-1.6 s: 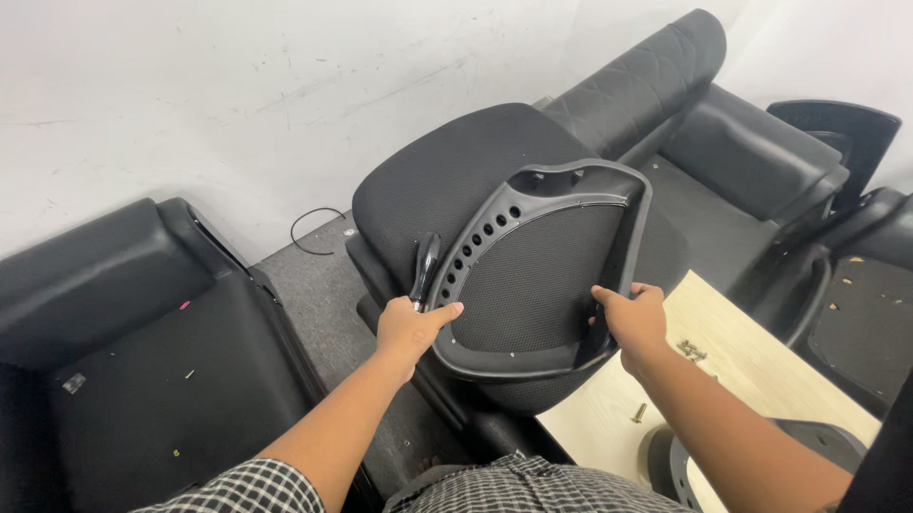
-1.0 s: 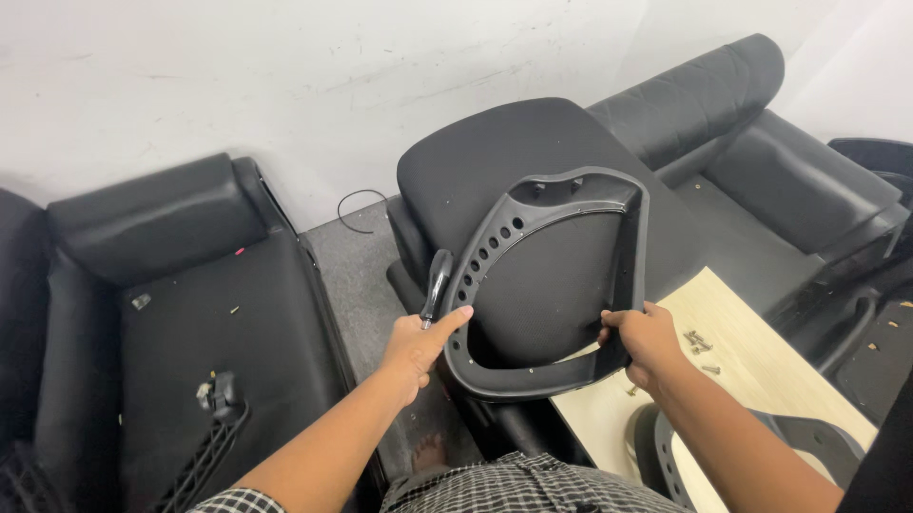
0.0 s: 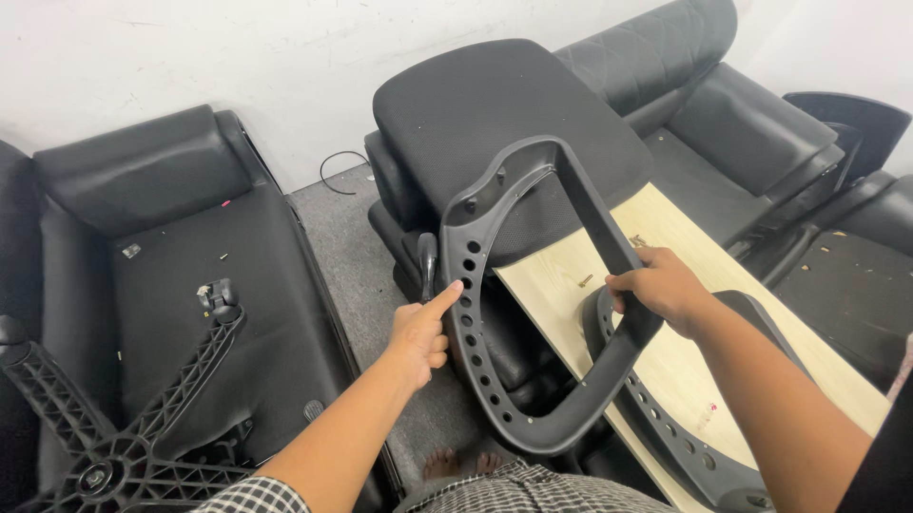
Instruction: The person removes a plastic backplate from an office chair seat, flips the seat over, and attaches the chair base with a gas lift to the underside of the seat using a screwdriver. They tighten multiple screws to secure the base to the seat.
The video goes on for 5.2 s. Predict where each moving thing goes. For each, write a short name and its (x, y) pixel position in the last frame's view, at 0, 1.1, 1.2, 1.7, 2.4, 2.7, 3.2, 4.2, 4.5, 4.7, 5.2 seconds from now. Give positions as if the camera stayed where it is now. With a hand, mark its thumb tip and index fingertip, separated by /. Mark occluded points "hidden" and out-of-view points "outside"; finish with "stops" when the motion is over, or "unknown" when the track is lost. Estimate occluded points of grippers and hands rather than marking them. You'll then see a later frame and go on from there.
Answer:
black plastic loop frame with holes: (545, 292) (733, 429) (746, 433) (783, 460) (669, 205) stops
black-handled screwdriver: (427, 268) (559, 360) (563, 365) (585, 376) (558, 373) (535, 378) (461, 306) (415, 214) (436, 212) (458, 214) (413, 206)
black chair seat cushion: (506, 145) (506, 145) (506, 145) (506, 145) (506, 145) (506, 145) (506, 145) (524, 168) (524, 176) (527, 179) (521, 175)
left hand: (462, 286)/(445, 311) (604, 390)/(571, 407) (608, 393)/(574, 412) (623, 405)/(600, 428) (594, 411)/(562, 416) (582, 424)/(537, 411) (479, 339)/(459, 348) (434, 247)/(411, 257) (452, 243)/(453, 248) (468, 247)/(449, 253) (431, 222)/(433, 249)
right hand: (611, 281)/(610, 283) (744, 376)/(749, 354) (746, 372)/(755, 359) (755, 332)/(761, 321) (618, 346)/(613, 343) (580, 352)/(573, 338) (486, 292)/(486, 281) (546, 237)/(562, 252) (583, 224)/(591, 244) (585, 215)/(591, 243) (594, 198)/(608, 226)

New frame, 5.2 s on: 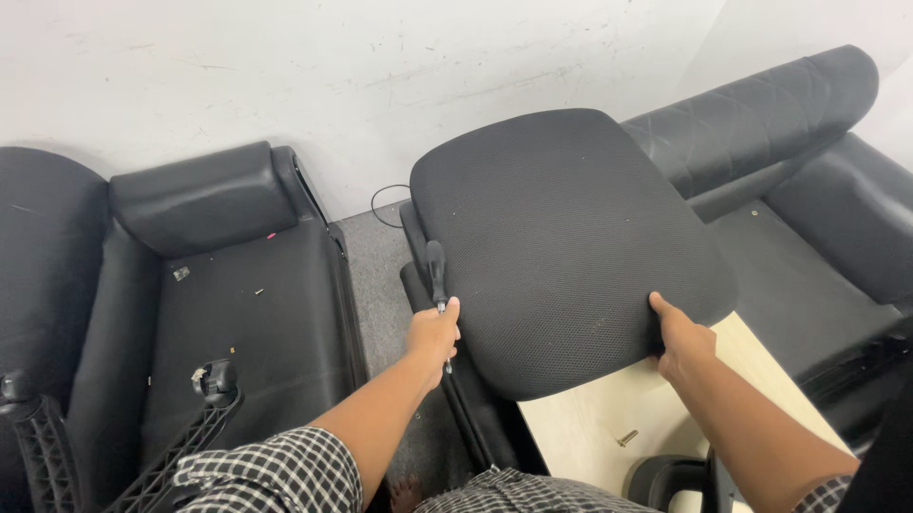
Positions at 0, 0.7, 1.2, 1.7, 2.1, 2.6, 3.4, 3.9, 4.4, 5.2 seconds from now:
black-handled screwdriver: (438, 282) (439, 287) (436, 279) (512, 256) (501, 244) (493, 241) (489, 225) (434, 190) (381, 210) (415, 288)
black chair seat cushion: (566, 252) (570, 249) (581, 248) (639, 186) (625, 126) (647, 132) (687, 124) (620, 127) (484, 196) (548, 244)
left hand: (456, 301)/(455, 332) (459, 290)/(497, 312) (458, 287)/(498, 304) (515, 307)/(523, 276) (522, 279)/(521, 260) (525, 263)/(534, 240) (528, 258)/(536, 224) (455, 206)/(496, 216) (398, 220)/(469, 233) (466, 281)/(456, 306)
right hand: (654, 294)/(669, 322) (652, 295)/(646, 326) (647, 297)/(644, 304) (695, 241)/(687, 238) (609, 263)/(662, 225) (641, 263)/(700, 226) (645, 265)/(706, 239) (630, 275)/(666, 249) (621, 290)/(625, 250) (667, 326)/(665, 275)

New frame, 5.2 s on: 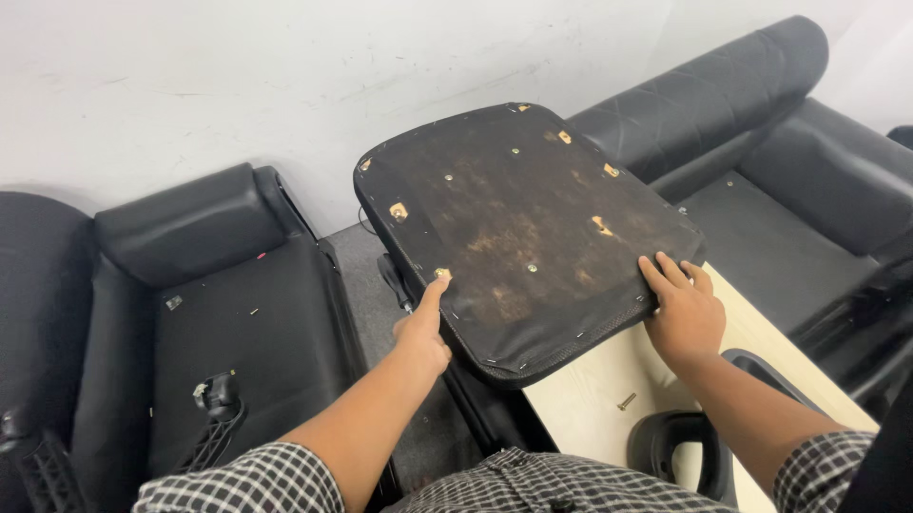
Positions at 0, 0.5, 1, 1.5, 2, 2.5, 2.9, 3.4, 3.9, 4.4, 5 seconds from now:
black-handled screwdriver: (398, 288) (412, 294) (406, 282) (403, 264) (447, 265) (435, 342) (399, 454) (381, 450) (389, 435) (388, 431) (315, 446)
black chair seat cushion: (525, 235) (523, 236) (522, 228) (537, 226) (540, 217) stops
left hand: (447, 277)/(441, 304) (453, 287)/(449, 316) (446, 279)/(436, 306) (437, 276)/(429, 295) (466, 305)/(464, 313) (445, 397)/(435, 400) (389, 507)/(375, 480) (286, 504)/(277, 503) outside (279, 494)/outside (278, 498)/outside
right hand: (649, 308)/(643, 258) (662, 268)/(654, 264) (666, 266)/(676, 258) (665, 282)/(670, 278) (516, 292)/(518, 276) (462, 314)/(459, 323) (423, 442)/(420, 429) (425, 484)/(406, 472) (426, 475)/(409, 455) (394, 467)/(408, 467) (332, 484)/(334, 446)

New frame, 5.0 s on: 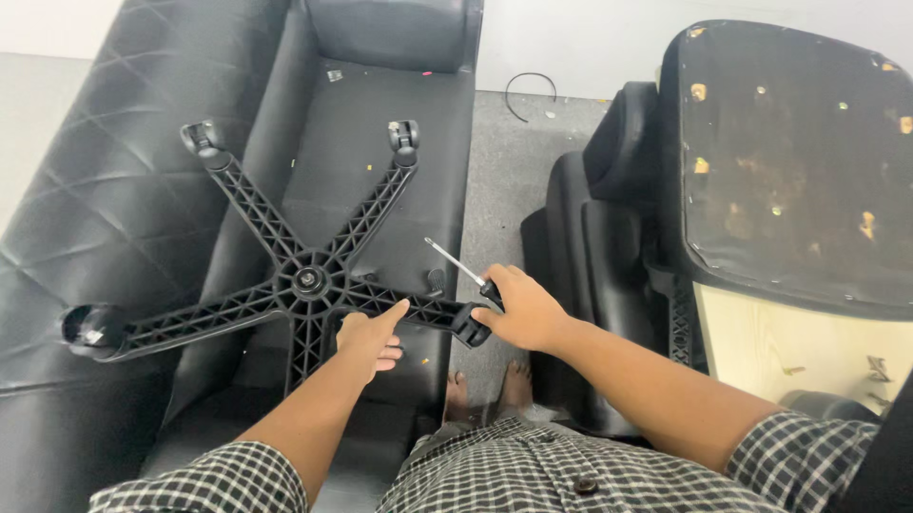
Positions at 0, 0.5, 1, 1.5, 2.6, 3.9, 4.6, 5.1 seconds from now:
black-handled screwdriver: (474, 276) (443, 279) (405, 285) (417, 313) (571, 306) (621, 379) (686, 307) (780, 282)
five-leg wheeled chair base with gas lift: (310, 279) (287, 287) (285, 288) (288, 296) (341, 244) (809, 62) outside outside
left hand: (403, 305)/(389, 330) (329, 329)/(298, 321) (336, 359)/(290, 351) (343, 366)/(331, 380) (371, 338)/(366, 347) (803, 146)/(772, 176) outside outside
right hand: (479, 314)/(488, 285) (465, 309)/(457, 298) (416, 298)/(448, 306) (437, 358)/(448, 320) (549, 282)/(530, 303) (617, 340)/(598, 356) (677, 271)/(652, 286) (777, 246)/(773, 268)

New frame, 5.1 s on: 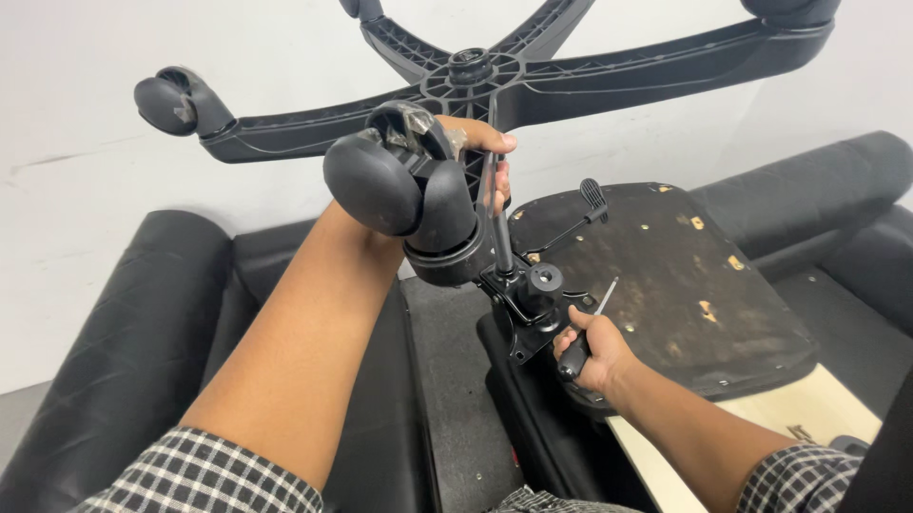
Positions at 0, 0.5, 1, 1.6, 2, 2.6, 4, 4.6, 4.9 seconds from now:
black-handled screwdriver: (586, 335) (618, 333) (624, 338) (629, 352) (636, 329) (622, 302) (625, 305) stops
five-leg wheeled chair base with gas lift: (472, 83) (565, 77) (592, 69) (606, 72) (623, 68) (615, 67) (633, 60) (619, 71) (627, 68)
left hand: (507, 133)/(501, 147) (550, 135)/(542, 146) (536, 122)/(533, 135) (489, 132)/(517, 156) (507, 241)/(506, 256) (516, 364)/(524, 308) (542, 345)/(531, 330) (531, 339)/(532, 303) (546, 326)/(542, 290)
right hand: (572, 310)/(575, 326) (604, 307)/(607, 323) (606, 322)/(604, 328) (611, 342)/(622, 314) (611, 326)/(629, 285) (595, 314)/(621, 289) (597, 316)/(628, 294) (609, 322)/(628, 302) (606, 324)/(627, 302)

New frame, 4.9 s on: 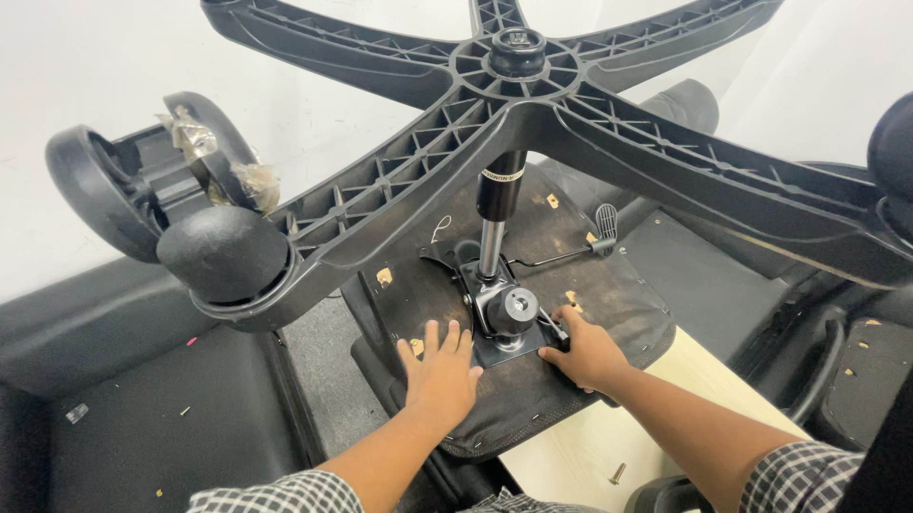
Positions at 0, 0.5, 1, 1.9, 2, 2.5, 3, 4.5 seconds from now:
five-leg wheeled chair base with gas lift: (515, 68) (507, 71) (489, 70) (509, 82) (518, 85) (515, 80) (522, 99) (518, 113)
left hand: (479, 372)/(466, 330) (472, 378)/(463, 334) (470, 376)/(460, 333) (490, 384)/(469, 329) (490, 387)/(472, 333) (478, 350)/(470, 318) (453, 317)/(456, 292) (437, 279)/(437, 259)
right hand: (541, 354)/(555, 322) (545, 349)/(554, 324) (546, 351)/(555, 322) (545, 353)/(558, 330) (544, 355)/(559, 335) (550, 347)/(565, 334) (545, 345)/(563, 342) (544, 348)/(566, 345)

